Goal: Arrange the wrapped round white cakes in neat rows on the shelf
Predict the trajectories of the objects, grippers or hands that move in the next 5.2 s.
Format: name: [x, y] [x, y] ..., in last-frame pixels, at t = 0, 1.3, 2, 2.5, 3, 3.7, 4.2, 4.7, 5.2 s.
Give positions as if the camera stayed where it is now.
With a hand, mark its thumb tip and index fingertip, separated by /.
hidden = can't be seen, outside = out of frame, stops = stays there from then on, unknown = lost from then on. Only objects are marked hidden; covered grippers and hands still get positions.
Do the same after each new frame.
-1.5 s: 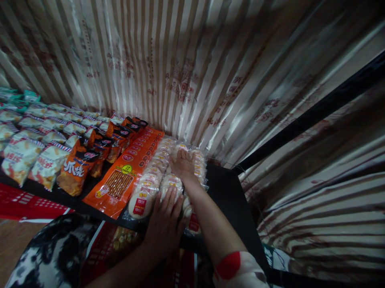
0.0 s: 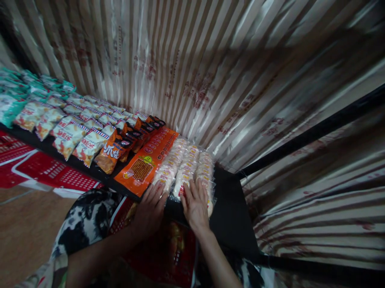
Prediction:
wrapped round white cake: [159, 189] [159, 189] [159, 189] [159, 189] [159, 189] [159, 189] [159, 189] [161, 190] [170, 202]
left hand: [161, 205]/[168, 193] [164, 197]/[168, 185] [163, 196]/[168, 184] [163, 197]/[169, 184] [163, 195]/[170, 184] [164, 195]/[169, 183] [164, 197]/[167, 183] [159, 196]/[164, 183] [164, 209]/[170, 199]
right hand: [184, 195]/[184, 185] [161, 163]/[167, 157] [164, 154]/[171, 150] [168, 149]/[175, 146] [171, 144]/[178, 141] [179, 141]/[183, 137] [186, 191]/[186, 177] [197, 205]/[195, 190] [174, 215]/[169, 203]

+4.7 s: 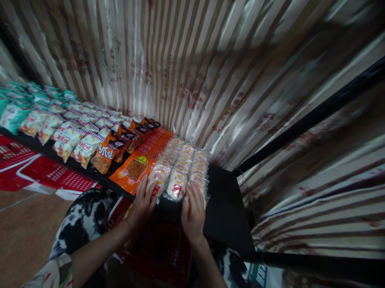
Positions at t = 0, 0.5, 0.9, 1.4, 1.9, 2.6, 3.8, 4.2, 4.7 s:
wrapped round white cake: [154, 188] [163, 199] [172, 201] [174, 200] [174, 195] stops
left hand: [152, 194]/[156, 181] [157, 206]/[162, 196] [169, 206]/[173, 196] [169, 202]/[172, 192] [160, 187]/[163, 177] [168, 178]/[170, 167] [188, 213]/[192, 195] [191, 213]/[197, 197] [196, 214]/[202, 201]
right hand: [187, 200]/[185, 186] [165, 211]/[160, 199] [174, 209]/[171, 197] [175, 206]/[172, 194] [172, 206]/[168, 196] [169, 205]/[168, 193] [198, 195]/[204, 185] [200, 195]/[205, 185] [206, 184]/[206, 179]

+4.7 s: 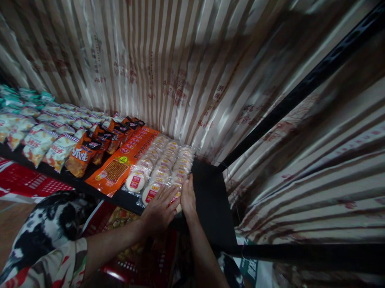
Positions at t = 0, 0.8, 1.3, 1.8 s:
right hand: [187, 179]/[190, 175] [193, 167]/[194, 166] [197, 161]/[196, 160] [200, 160]/[196, 158]

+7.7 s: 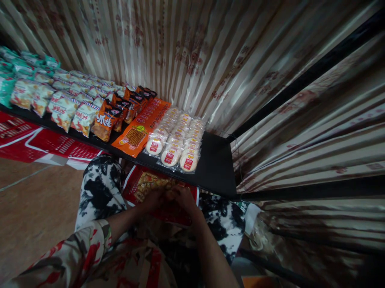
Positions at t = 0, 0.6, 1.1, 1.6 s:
small yellow snack packets: [169, 189] [170, 189] [167, 197] [166, 204]
left hand: [166, 200]/[168, 194] [165, 197]/[166, 193] [165, 206]/[163, 208] [165, 211]/[162, 210]
right hand: [174, 193]/[170, 191] [176, 190]/[175, 186] [170, 198]/[168, 194] [171, 201]/[169, 201]

